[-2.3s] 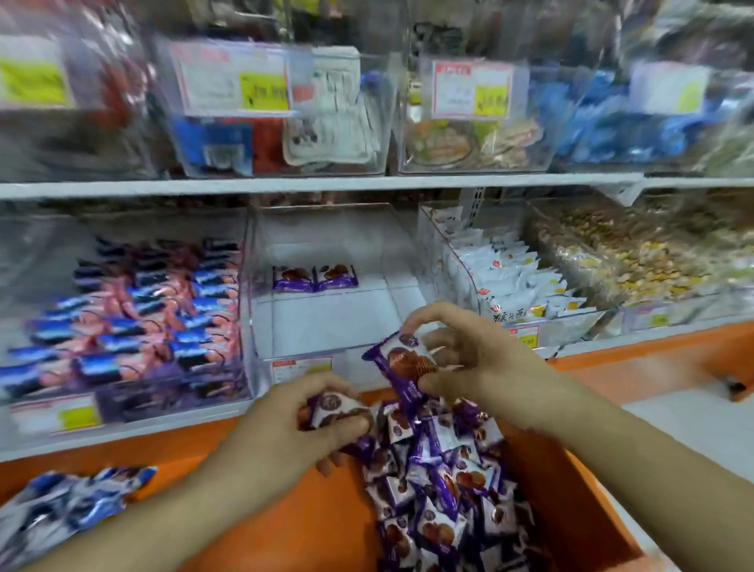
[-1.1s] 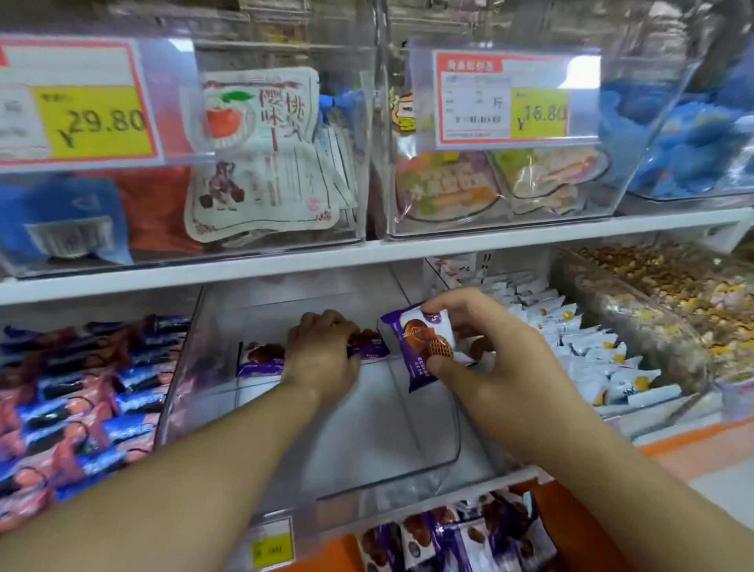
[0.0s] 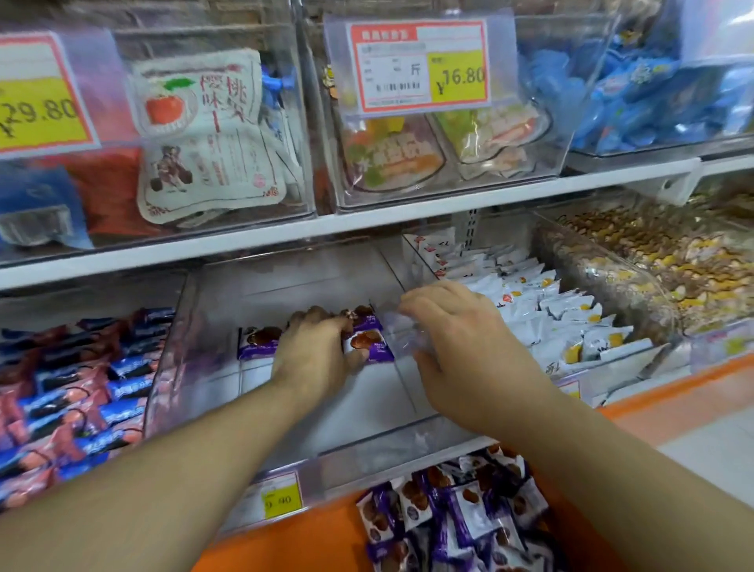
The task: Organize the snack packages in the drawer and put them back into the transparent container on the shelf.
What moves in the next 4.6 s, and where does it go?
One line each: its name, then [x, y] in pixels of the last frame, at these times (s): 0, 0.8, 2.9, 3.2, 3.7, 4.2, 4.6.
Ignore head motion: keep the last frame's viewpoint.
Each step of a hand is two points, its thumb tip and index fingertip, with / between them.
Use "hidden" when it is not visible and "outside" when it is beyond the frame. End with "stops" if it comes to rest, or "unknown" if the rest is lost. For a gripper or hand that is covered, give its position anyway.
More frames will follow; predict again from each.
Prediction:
purple and white cookie packet: hidden hidden outside [283, 499] [165, 415] [150, 406] [141, 405]
purple and white cookie packet: hidden hidden [412, 554] [311, 340] [291, 354] [262, 354] [261, 373]
purple and white cookie packet: hidden hidden outside [292, 388] [296, 440] stops
purple and white cookie packet: hidden hidden outside [333, 419] [280, 417] [240, 415] [240, 415]
left hand: [365, 354]/[347, 335] outside/[420, 540] outside outside/[313, 512] [167, 453]/[189, 384] [151, 446]/[174, 378] [159, 461]/[173, 378]
right hand: [429, 352]/[406, 319] [495, 560]/[466, 507] outside/[401, 542] [327, 379]/[301, 315] [297, 357]/[310, 345] [280, 363]/[281, 344] [281, 343]/[268, 323]

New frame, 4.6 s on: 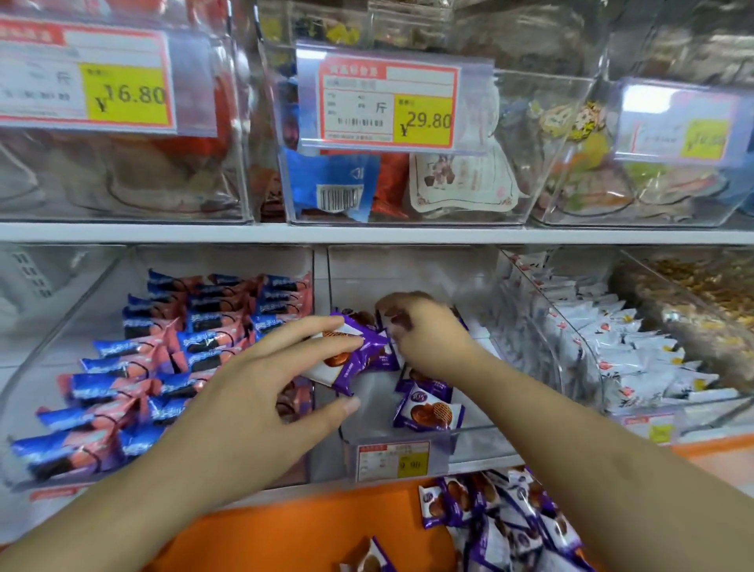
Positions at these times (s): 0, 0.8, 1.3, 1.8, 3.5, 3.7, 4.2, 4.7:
purple and white cookie packet: [345, 356] [366, 374] [368, 386] stops
purple and white cookie packet: [424, 380] [420, 375] [418, 373] [407, 340] [407, 347] stops
purple and white cookie packet: [370, 558] [370, 558] [370, 558] [370, 558] [370, 558] [370, 558] outside [474, 529]
purple and white cookie packet: hidden hidden hidden hidden hidden hidden outside [602, 516]
left hand: [355, 406]/[372, 339] [362, 409]/[350, 316] [358, 410]/[345, 320] [355, 412]/[345, 324] outside/[412, 569] outside outside outside/[513, 559]
right hand: [392, 328]/[379, 308] [372, 397]/[371, 356] [422, 385]/[423, 366] [421, 344]/[403, 325] outside/[476, 533] outside/[456, 550] outside [576, 570]/[549, 508]

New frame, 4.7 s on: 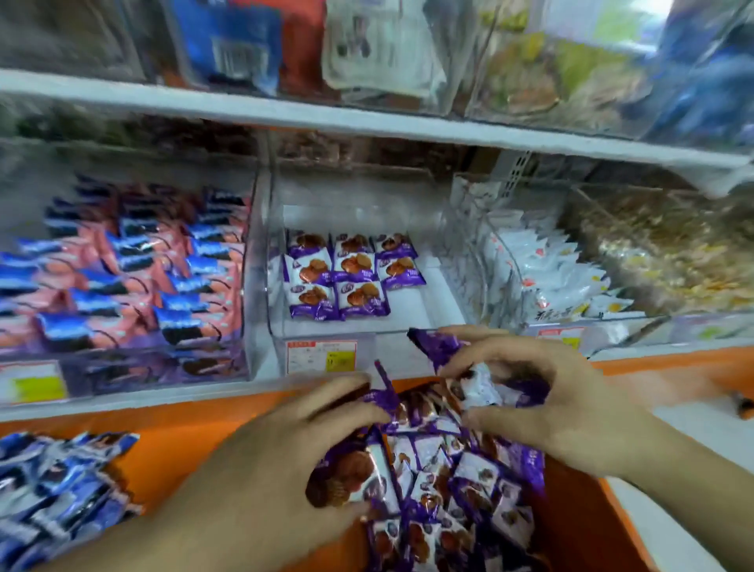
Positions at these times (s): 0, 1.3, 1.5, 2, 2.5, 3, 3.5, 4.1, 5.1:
purple and white cookie packet: [379, 399] [374, 209] [374, 209] [374, 209] [374, 209] [374, 209] [374, 209] hidden [358, 221]
purple and white cookie packet: [353, 474] [401, 248] [392, 251] [416, 303] [417, 275] [416, 292] stops
purple and white cookie packet: [489, 387] [477, 269] [467, 264] [471, 264] [471, 265] [455, 251] [415, 239] [417, 244] [417, 326]
left hand: [384, 520]/[406, 417] [406, 235]/[399, 226] [405, 260]/[380, 250] [418, 301]/[419, 267] [414, 297]/[407, 272] [463, 251]/[449, 230] [406, 228]/[420, 240] [426, 250]/[407, 211] [355, 227]/[359, 195]
right hand: [462, 429]/[445, 381] [467, 220]/[463, 199] [463, 217]/[462, 198] [469, 216]/[466, 199] [470, 217]/[467, 204] [469, 188]/[456, 193] [447, 234]/[440, 212] [434, 238]/[436, 223] [458, 264]/[444, 227]

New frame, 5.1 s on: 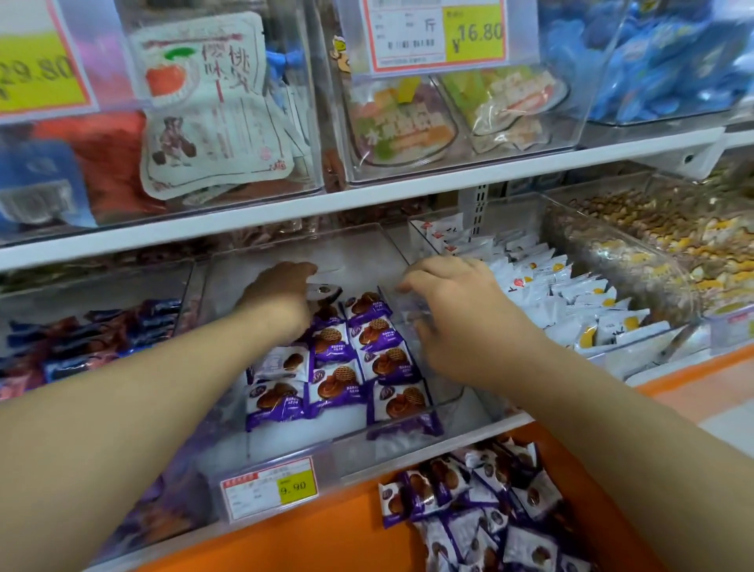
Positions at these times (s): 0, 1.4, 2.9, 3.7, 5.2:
purple and white cookie packet: [320, 294] [318, 325] [278, 360] hidden hidden
left hand: [313, 304]/[313, 268] [295, 315]/[291, 308] [195, 397]/[213, 315] [228, 357]/[223, 310] [187, 385]/[226, 368]
right hand: [423, 327]/[398, 288] [325, 330]/[312, 276] [271, 387]/[267, 347] [264, 353]/[251, 331] [296, 302]/[295, 304]

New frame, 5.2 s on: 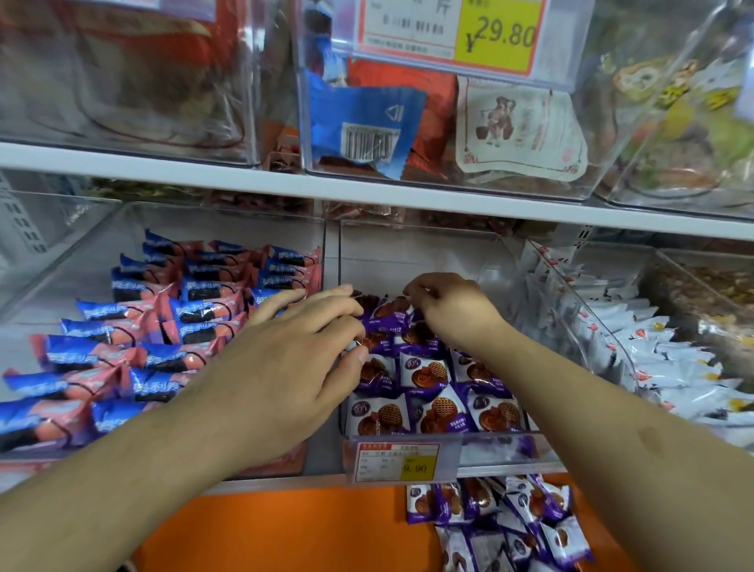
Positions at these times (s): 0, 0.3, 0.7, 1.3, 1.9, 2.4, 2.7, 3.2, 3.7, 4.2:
bunch of purple and white cookie packets: hidden hidden hidden outside outside [458, 563] [447, 491] [427, 355] [418, 388] [401, 406]
bunch of purple and white cookie packets: hidden hidden hidden outside outside outside [527, 507] [472, 338] [507, 350] [504, 365]
left hand: [362, 344]/[370, 335] [361, 344]/[370, 337] [363, 341]/[376, 323] outside outside unknown
right hand: [411, 288]/[405, 289] [395, 319]/[396, 295] [377, 304]/[374, 277] outside/[532, 555] outside outside/[526, 571] unknown

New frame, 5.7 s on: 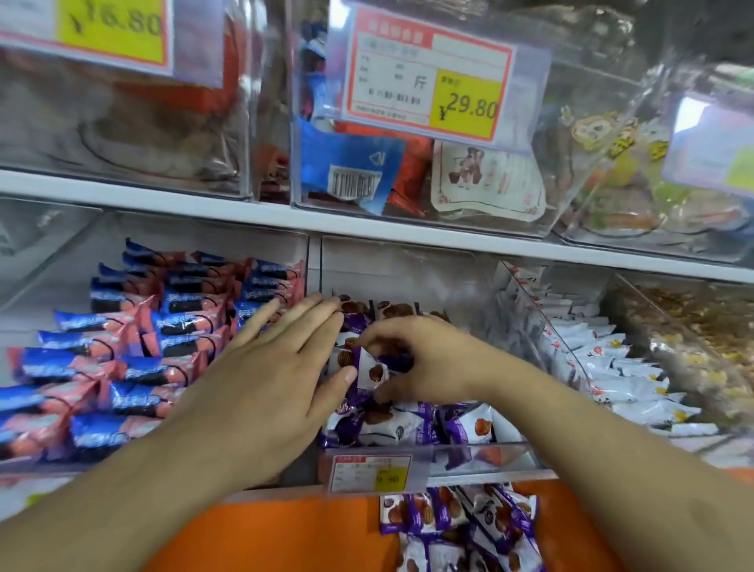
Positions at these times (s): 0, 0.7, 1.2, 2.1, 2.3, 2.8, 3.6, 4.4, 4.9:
left hand: [354, 364]/[347, 292] [428, 338]/[417, 286] [447, 315]/[442, 289] [459, 366]/[461, 352] [463, 363]/[464, 341] [426, 326]/[456, 329] [471, 340]/[442, 318] [497, 428]/[484, 399] [493, 322]/[474, 314]
right hand: [373, 395]/[358, 353] [472, 349]/[462, 324] [513, 314]/[509, 275] [524, 356]/[509, 326] [521, 352]/[508, 320] [519, 349]/[508, 321] [521, 349]/[506, 319] [518, 355]/[506, 317] [476, 348]/[487, 300]

